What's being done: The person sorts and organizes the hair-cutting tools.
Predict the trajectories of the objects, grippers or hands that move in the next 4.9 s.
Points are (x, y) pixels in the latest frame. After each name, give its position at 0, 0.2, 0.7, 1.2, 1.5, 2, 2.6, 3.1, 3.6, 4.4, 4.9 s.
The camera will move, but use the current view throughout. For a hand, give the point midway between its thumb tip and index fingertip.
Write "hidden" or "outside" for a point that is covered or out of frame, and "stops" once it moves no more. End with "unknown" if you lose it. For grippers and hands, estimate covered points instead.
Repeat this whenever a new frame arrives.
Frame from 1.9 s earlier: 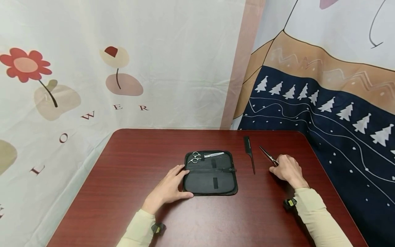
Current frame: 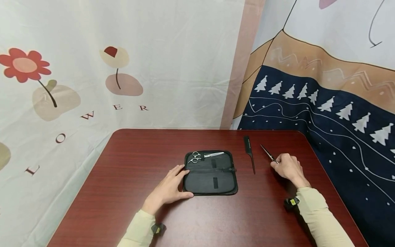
silver thinning scissors: (272, 157) (271, 155) (264, 151) (246, 152) (237, 157) (229, 161) (222, 167) (222, 172) (221, 175) (219, 176) (216, 174)
left hand: (185, 184) (185, 184) (185, 183) (185, 184) (185, 184) (185, 183) (188, 169) (203, 170) (203, 171) (201, 173) (199, 172)
right hand: (270, 165) (269, 161) (262, 157) (248, 158) (241, 160) (232, 164) (226, 173) (224, 177) (222, 179) (221, 179) (216, 175)

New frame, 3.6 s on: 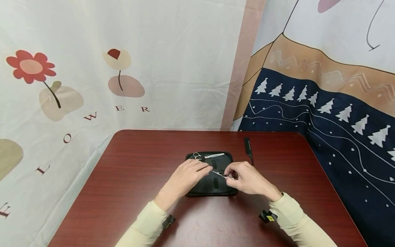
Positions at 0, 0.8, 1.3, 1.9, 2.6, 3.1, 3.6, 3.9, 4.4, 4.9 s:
silver thinning scissors: (221, 175) (219, 176) (216, 174) (214, 174) (211, 170) (209, 172) (210, 176) stops
left hand: (204, 171) (201, 173) (199, 173) (189, 173) (193, 173) (195, 176) (197, 179) stops
right hand: (222, 179) (221, 180) (217, 176) (217, 169) (221, 169) (221, 171) (217, 175) stops

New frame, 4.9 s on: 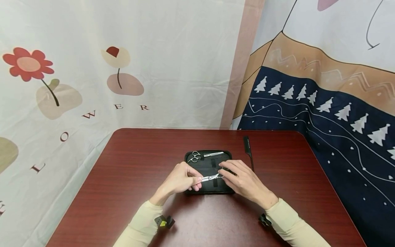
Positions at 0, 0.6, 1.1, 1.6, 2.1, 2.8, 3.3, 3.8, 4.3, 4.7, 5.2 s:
silver thinning scissors: (210, 178) (211, 176) (213, 175) (215, 173) (222, 170) (231, 165) (235, 162) (237, 164) (233, 164) (230, 163) (225, 163)
left hand: (197, 181) (198, 178) (198, 170) (192, 167) (184, 175) (182, 182) stops
right hand: (216, 176) (217, 173) (219, 173) (222, 172) (228, 170) (235, 166) (239, 164) (240, 165) (235, 164) (231, 164) (227, 162)

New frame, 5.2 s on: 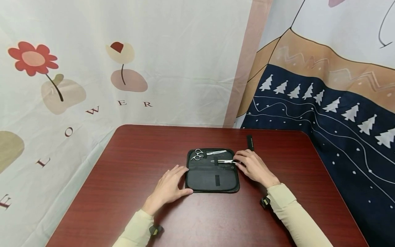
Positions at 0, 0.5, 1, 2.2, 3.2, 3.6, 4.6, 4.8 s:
silver thinning scissors: (228, 161) (225, 161) (223, 162) (219, 161) (212, 162) stops
right hand: (230, 161) (228, 161) (226, 161) (219, 161) (212, 161) (212, 161) (237, 156) (243, 155)

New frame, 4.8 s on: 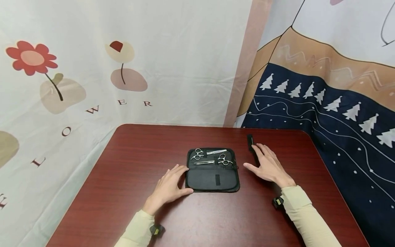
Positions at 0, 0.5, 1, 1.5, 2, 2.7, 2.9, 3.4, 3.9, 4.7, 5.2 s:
black tail comb: (252, 147) (252, 147) (256, 151) (257, 154) (257, 154) (257, 150) (253, 150) (240, 150) (230, 157) (225, 163) (222, 164)
right hand: (244, 155) (249, 156) (255, 159) (258, 162) (257, 162) (257, 156) (253, 156) (243, 156) (235, 159) (229, 163) (228, 165)

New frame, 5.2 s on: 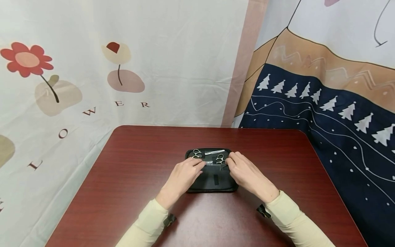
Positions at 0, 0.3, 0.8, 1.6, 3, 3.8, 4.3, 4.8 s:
black tail comb: (220, 165) (220, 165) (218, 165) (215, 161) (215, 154) (225, 155) stops
left hand: (199, 168) (198, 169) (197, 170) (190, 168) (204, 167) (212, 169) stops
right hand: (226, 165) (226, 166) (218, 167) (224, 158) (224, 154) (217, 158) stops

